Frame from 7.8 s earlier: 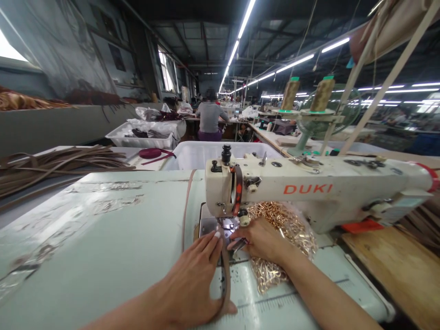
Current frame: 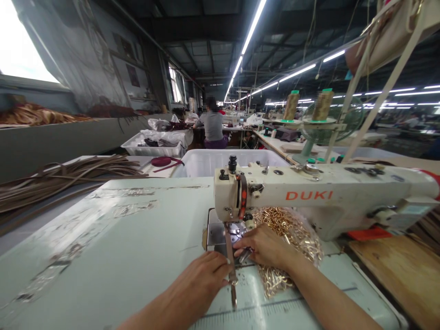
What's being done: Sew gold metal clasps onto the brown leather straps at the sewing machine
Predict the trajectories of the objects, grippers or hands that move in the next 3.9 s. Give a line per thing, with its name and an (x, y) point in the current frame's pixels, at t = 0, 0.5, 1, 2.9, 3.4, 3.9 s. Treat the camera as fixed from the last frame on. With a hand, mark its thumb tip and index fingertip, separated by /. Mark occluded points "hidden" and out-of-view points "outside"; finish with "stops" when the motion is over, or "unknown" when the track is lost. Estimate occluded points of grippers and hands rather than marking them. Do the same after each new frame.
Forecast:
brown leather strap with clasp: (230, 252) (229, 242) (228, 231) hidden hidden (134, 173)
brown leather strap: hidden hidden hidden outside (367, 312) (196, 233)
small thread snips: (244, 256) (245, 255) (245, 253) hidden hidden outside
left hand: (230, 279)/(236, 276) (228, 246)/(232, 250) (222, 229)/(228, 222) unknown
right hand: (244, 252)/(235, 254) (245, 251)/(238, 254) (241, 249)/(239, 253) outside unknown

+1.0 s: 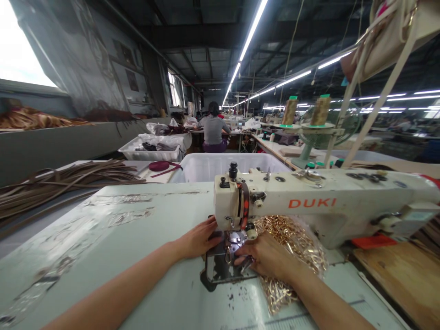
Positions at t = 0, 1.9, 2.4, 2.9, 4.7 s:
brown leather strap with clasp: (228, 240) hidden hidden (129, 181) hidden
brown leather strap: hidden outside outside (194, 244) (134, 273)
small thread snips: (245, 264) hidden hidden outside (308, 259)
right hand: (241, 260)/(240, 264) outside unknown

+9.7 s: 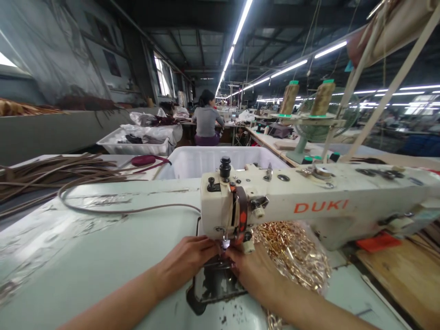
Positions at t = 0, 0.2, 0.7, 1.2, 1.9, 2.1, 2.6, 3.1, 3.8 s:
brown leather strap: (72, 207) (85, 202) (137, 201) (100, 199) (88, 201) (89, 201) (85, 204) stops
small thread snips: hidden hidden hidden hidden hidden hidden hidden (237, 287) (237, 271)
left hand: (217, 254)/(223, 253) (218, 257)/(223, 253) (212, 257)/(228, 253) (217, 254)/(221, 255) (215, 257)/(225, 251) (214, 255)/(225, 249) (214, 251)/(222, 249) (215, 245)/(214, 252) (213, 251)/(216, 248)
right hand: (234, 254)/(222, 248) (238, 256)/(229, 256) (231, 269)/(228, 267) (238, 264)/(228, 260) (246, 246)/(244, 254) (246, 247)/(239, 251) (240, 247)/(234, 247) (225, 278)/(226, 266) (247, 253)/(233, 249)

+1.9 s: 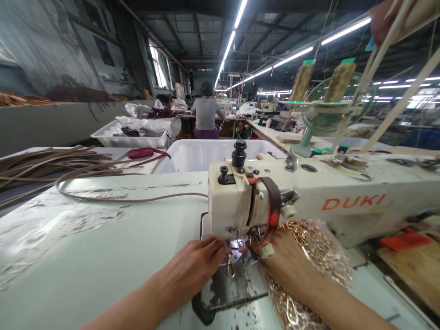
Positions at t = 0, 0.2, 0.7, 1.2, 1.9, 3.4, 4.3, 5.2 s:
brown leather strap: (72, 196) (73, 196) (68, 199) (67, 198) (67, 199) (76, 243) (81, 247) (71, 311)
gold metal clasp: (230, 268) (231, 267) (230, 265) (226, 265) (236, 258) hidden hidden hidden
small thread snips: hidden hidden hidden (249, 292) (248, 273) hidden hidden hidden
left hand: (224, 259)/(233, 251) (223, 257)/(233, 249) (222, 251)/(230, 249) (223, 245)/(222, 252) (220, 252)/(223, 248) (222, 246)/(227, 247) (222, 247)/(227, 248) (222, 257)/(221, 252)
right hand: (257, 246)/(255, 255) (257, 247)/(250, 251) (250, 247)/(243, 246) (235, 281)/(235, 268) (259, 254)/(242, 249) (256, 242)/(251, 251) (256, 245)/(252, 254) (234, 262)/(238, 253)

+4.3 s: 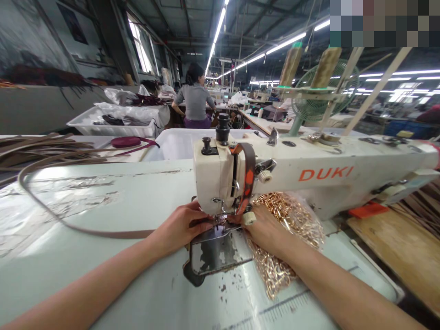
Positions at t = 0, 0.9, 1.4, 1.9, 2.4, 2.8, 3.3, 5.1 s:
brown leather strap: (65, 225) (61, 280) (55, 288) (53, 289) (53, 289) (53, 275) (119, 258) (195, 253)
left hand: (211, 224)/(217, 225) (211, 232)/(211, 228) (211, 240)/(208, 230) (210, 240)/(205, 230) (212, 240)/(212, 221) (211, 256)/(227, 236) (224, 277)/(228, 245) (205, 232)/(201, 223)
right hand: (243, 221)/(240, 229) (222, 235)/(226, 229) (229, 231)/(223, 227) (228, 230)/(222, 224) (229, 236)/(233, 220) (231, 227)/(229, 218) (230, 225)/(230, 217) (199, 274)/(207, 273)

